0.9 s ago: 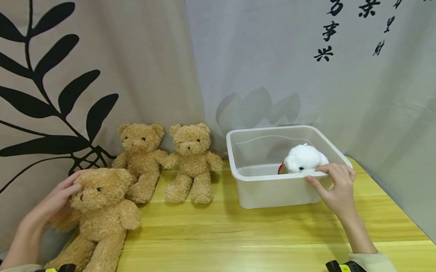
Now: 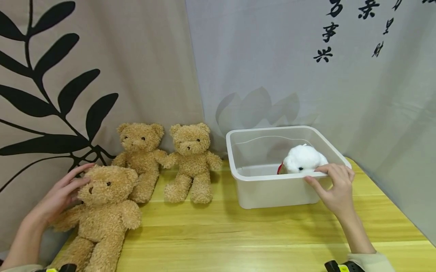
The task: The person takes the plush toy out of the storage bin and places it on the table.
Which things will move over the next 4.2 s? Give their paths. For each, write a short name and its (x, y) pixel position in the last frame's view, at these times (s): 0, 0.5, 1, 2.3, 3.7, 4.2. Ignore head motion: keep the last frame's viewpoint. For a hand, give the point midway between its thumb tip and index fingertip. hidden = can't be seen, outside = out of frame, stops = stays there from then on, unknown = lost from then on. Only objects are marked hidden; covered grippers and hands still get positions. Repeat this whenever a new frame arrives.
left hand: (87, 169) (78, 165) (86, 151) (186, 134) (281, 145) (301, 143)

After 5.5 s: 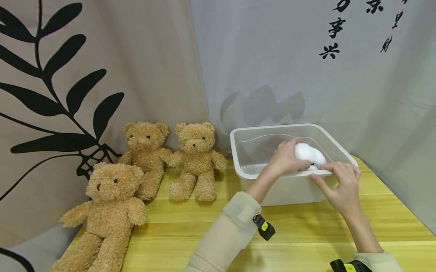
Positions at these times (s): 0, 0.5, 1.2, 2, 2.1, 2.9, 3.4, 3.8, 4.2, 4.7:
white plush dog in red hoodie: (308, 158) (312, 151) (292, 130) (255, 125) (247, 128) (216, 152) (197, 166) (191, 186) (184, 199) hidden
left hand: (301, 153) (303, 140) (278, 115) (238, 102) (233, 103) (201, 124) (180, 140) (178, 160) (172, 175) unknown

